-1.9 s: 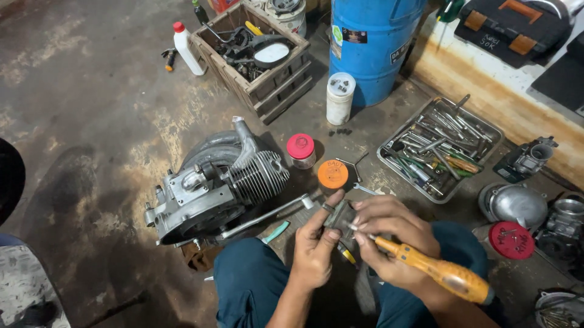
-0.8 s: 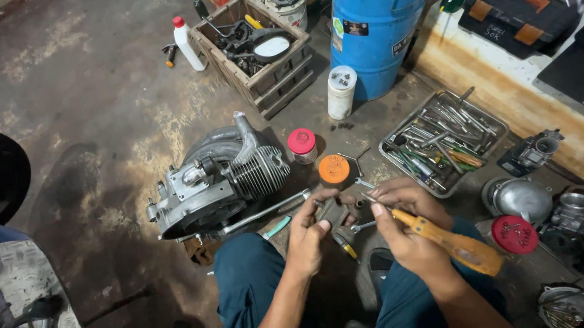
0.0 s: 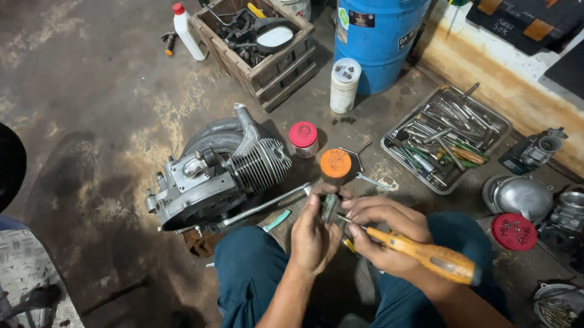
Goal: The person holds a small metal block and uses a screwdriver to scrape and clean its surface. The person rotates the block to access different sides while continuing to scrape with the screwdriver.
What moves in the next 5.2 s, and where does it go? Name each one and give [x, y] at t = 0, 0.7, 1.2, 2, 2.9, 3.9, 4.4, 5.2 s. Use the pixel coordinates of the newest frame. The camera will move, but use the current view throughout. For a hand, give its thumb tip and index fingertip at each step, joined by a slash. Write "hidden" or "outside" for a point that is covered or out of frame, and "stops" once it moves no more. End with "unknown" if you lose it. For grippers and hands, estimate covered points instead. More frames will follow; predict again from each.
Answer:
small grey metal block: [330, 209] [337, 213] [341, 219] stops
orange-handled screwdriver: [415, 251] [416, 233] [420, 228] [416, 237] [414, 229] [425, 228] [421, 237] [413, 236]
left hand: [314, 199]/[334, 190] [318, 198]/[340, 194] [322, 199]/[345, 199] stops
right hand: [351, 231]/[356, 223] [355, 226]/[359, 217] [360, 226]/[365, 219] [359, 233]/[362, 223] [355, 228]/[361, 223] [365, 224]/[370, 216] [364, 226]/[365, 219] [353, 233]/[358, 227]

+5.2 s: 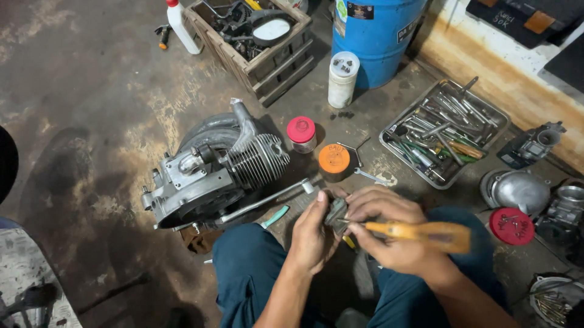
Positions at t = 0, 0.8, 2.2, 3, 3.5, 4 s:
small grey metal block: [336, 215] [336, 212] [356, 210] [357, 189] [358, 191] [359, 194]
orange-handled screwdriver: [411, 231] [403, 234] [379, 230] [382, 218] stops
left hand: [319, 195]/[343, 194] [320, 195]/[343, 196] [345, 217]/[345, 189] [345, 202]/[344, 176] [344, 199]/[348, 178] [343, 199]/[350, 177]
right hand: [351, 230]/[356, 224] [350, 234]/[352, 229] [358, 232]/[357, 196] [354, 209]/[373, 184] [351, 211]/[375, 191] [351, 214]/[377, 199]

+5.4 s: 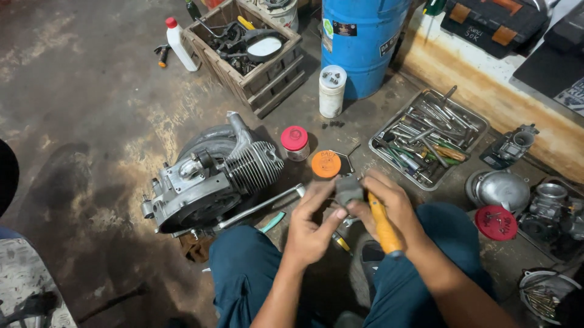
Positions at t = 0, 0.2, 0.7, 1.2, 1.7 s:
small grey metal block: [349, 191] [346, 193] [341, 191] stops
left hand: [348, 213]/[340, 180] [343, 212]/[331, 183] [335, 208]/[326, 177] [337, 209]/[335, 181] [335, 211]/[334, 183]
right hand: [343, 204]/[359, 196] [364, 195]/[347, 203] [356, 188]/[360, 211] [349, 190]/[360, 214] [351, 190]/[361, 216]

